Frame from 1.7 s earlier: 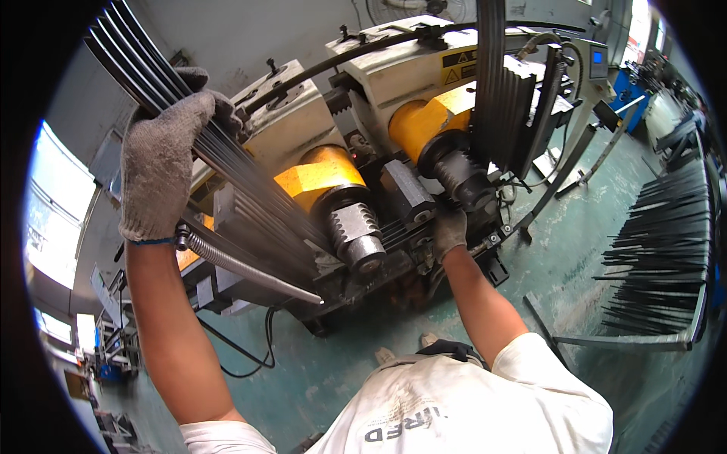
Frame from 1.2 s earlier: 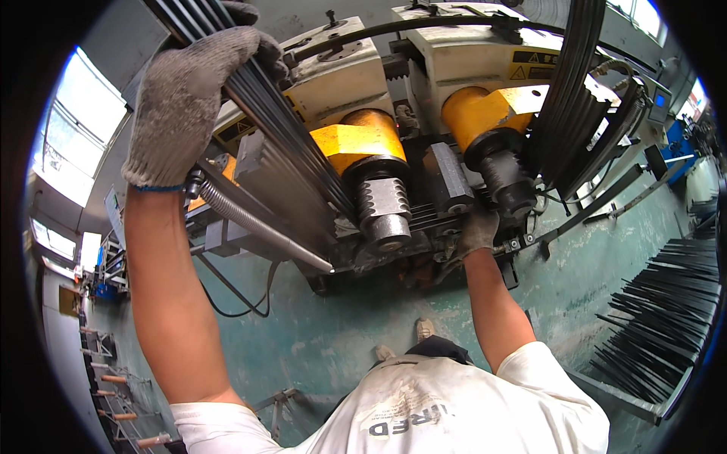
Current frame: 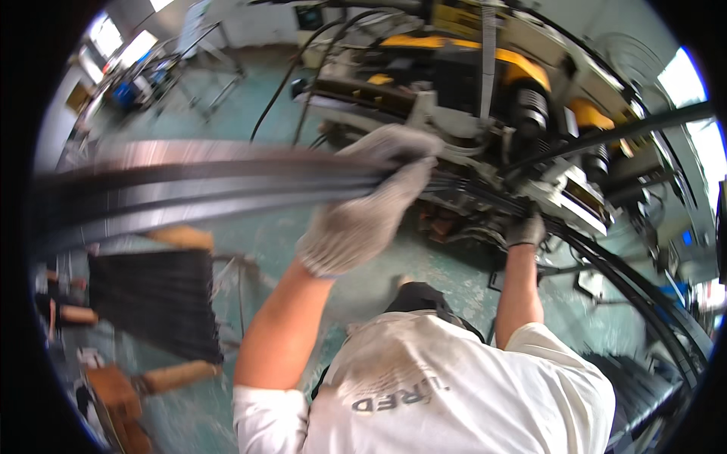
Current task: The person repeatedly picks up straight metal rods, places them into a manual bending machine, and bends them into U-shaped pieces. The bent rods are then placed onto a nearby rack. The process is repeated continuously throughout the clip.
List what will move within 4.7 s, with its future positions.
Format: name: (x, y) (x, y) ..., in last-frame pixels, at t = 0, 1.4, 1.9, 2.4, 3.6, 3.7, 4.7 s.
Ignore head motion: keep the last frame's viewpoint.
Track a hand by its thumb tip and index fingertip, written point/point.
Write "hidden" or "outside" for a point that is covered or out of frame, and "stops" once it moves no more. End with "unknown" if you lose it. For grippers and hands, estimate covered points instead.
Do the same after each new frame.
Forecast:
bundle of dark metal rods: (494, 199) (376, 286) outside hidden hidden hidden hidden
left hand: (419, 153)/(431, 139) (216, 439)/(221, 434) unknown
right hand: (534, 199)/(528, 192) (389, 157)/(382, 176) (102, 372)/(118, 374) unknown

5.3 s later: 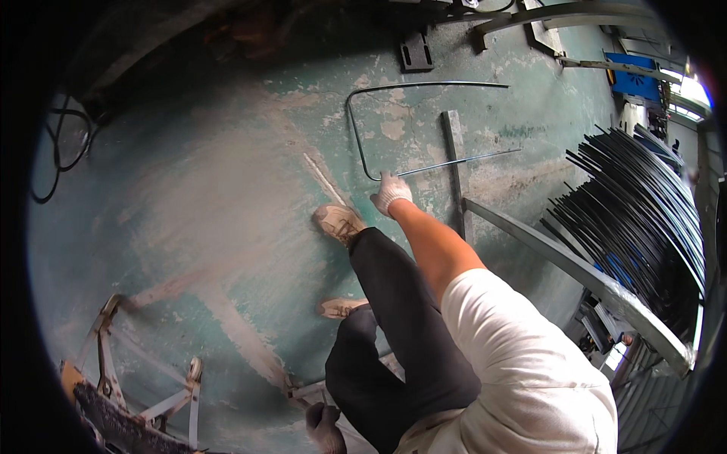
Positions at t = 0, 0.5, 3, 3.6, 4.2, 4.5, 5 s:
single U-shaped metal rod: (356, 133) (345, 115) hidden hidden hidden hidden hidden
left hand: (329, 408)/(328, 405) (342, 406)/(339, 403) outside outside outside unknown
right hand: (373, 196)/(385, 171) (343, 176)/(351, 180) unknown

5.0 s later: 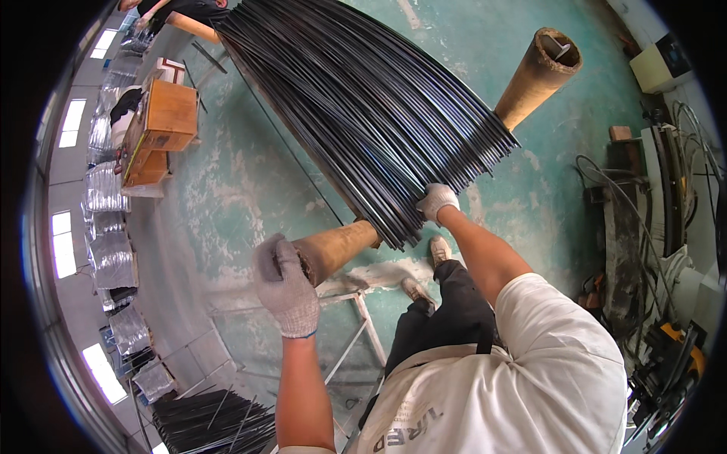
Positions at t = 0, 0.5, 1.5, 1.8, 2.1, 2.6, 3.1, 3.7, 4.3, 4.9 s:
bundle of dark metal rods: (366, 145) (354, 141) (341, 152) (407, 208) (427, 267) (576, 342) (652, 359) (662, 382) (656, 387) (654, 387)
left hand: (281, 246)/(281, 241) (286, 244)/(284, 240) (376, 304)/(373, 296) (398, 236)/(405, 237) (421, 253)/(428, 255) (634, 306)/(631, 309) (719, 202)/(719, 208) (718, 209)/(714, 216) (709, 241)/(708, 244) (708, 265)/(704, 270)
right hand: (417, 205)/(424, 199) (421, 200)/(430, 197) (437, 276)/(458, 276) (503, 391)/(514, 396) (517, 401)/(521, 406) (573, 418)/(578, 412) (625, 417)/(630, 415) (653, 410)/(653, 403) (655, 394)/(654, 387) (646, 406)/(647, 400)

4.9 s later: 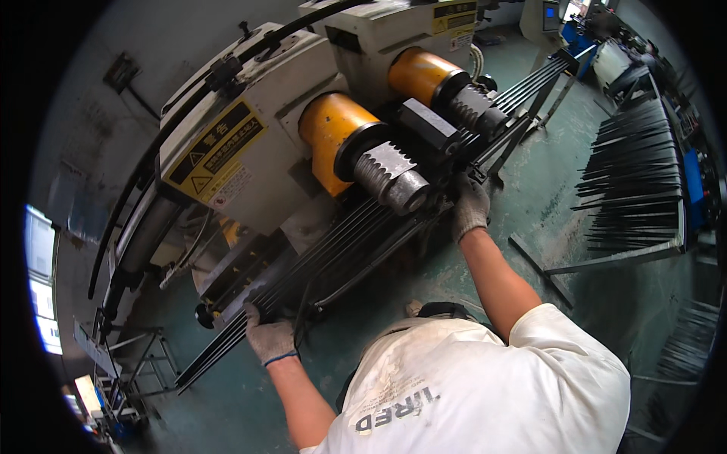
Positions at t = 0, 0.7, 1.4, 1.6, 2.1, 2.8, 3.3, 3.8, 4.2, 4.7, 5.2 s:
bundle of dark metal rods: (429, 179) (415, 184) (276, 295) (275, 294) (334, 224) (426, 162) (426, 162) (432, 150) (436, 162) (440, 156) (434, 158)
left hand: (240, 304)/(249, 291) (241, 307)/(249, 292) (178, 384)/(180, 373) (172, 382)/(174, 369) (177, 396)/(180, 382) (279, 344)/(288, 342) (261, 345)/(270, 337) (206, 345)/(207, 325) (119, 303)/(121, 279) (136, 83)/(158, 86) outside
right hand: (462, 172)/(453, 175) (457, 217)/(454, 218) (446, 271)/(447, 278) (460, 287)/(458, 295) (440, 284)/(442, 293) (446, 254)/(451, 260) (464, 264)/(465, 265) (453, 167)/(449, 162) (443, 132)/(435, 134) (434, 125)/(433, 119) (432, 125)/(433, 118)

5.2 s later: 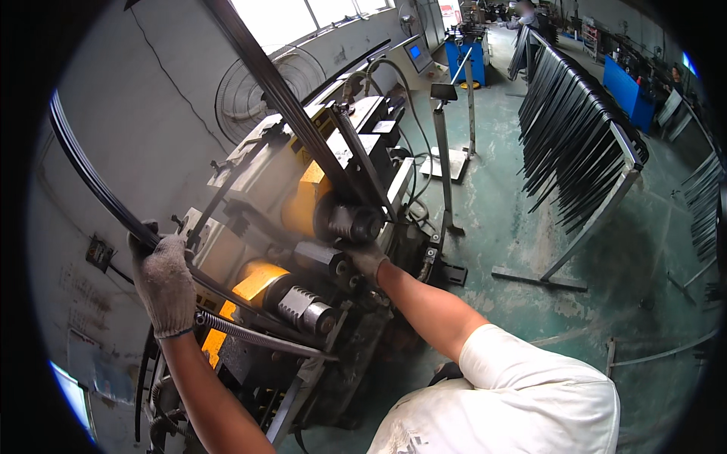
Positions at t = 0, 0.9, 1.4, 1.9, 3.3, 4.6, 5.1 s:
bundle of dark metal rods: (346, 272) (346, 272) (350, 267) (363, 279) (386, 298) hidden hidden
left hand: (169, 235)/(160, 226) (172, 235)/(161, 228) (149, 216)/(157, 214) (174, 248)/(175, 254) (194, 335)/(192, 332) unknown
right hand: (337, 244)/(339, 236) (337, 244)/(337, 237) (348, 241)/(346, 244) (358, 253)/(350, 251) (383, 255)/(375, 259) unknown

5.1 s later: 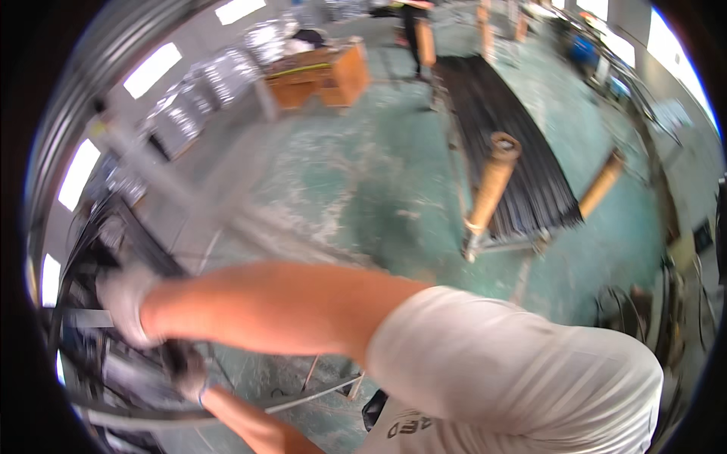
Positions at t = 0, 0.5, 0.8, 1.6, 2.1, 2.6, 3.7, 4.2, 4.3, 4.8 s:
bundle of dark metal rods: hidden hidden hidden (494, 164) (490, 169) (496, 160) (588, 286) (648, 369) (657, 378) (660, 423)
left hand: (168, 357)/(165, 345) (370, 303)/(376, 301) (432, 210)/(431, 211) (488, 197)/(486, 198) (492, 200)/(490, 200) (492, 202)/(491, 204) (592, 190)/(595, 194) (691, 285)/(691, 289) (701, 265)/(701, 270) (692, 276)/(689, 284)
right hand: (142, 324)/(132, 309) (475, 235)/(483, 226) (493, 227)/(512, 217) (508, 223)/(510, 226) (505, 228)/(503, 229) (510, 206)/(518, 217) (554, 441)/(552, 447) (594, 447)/(596, 447) outside unknown

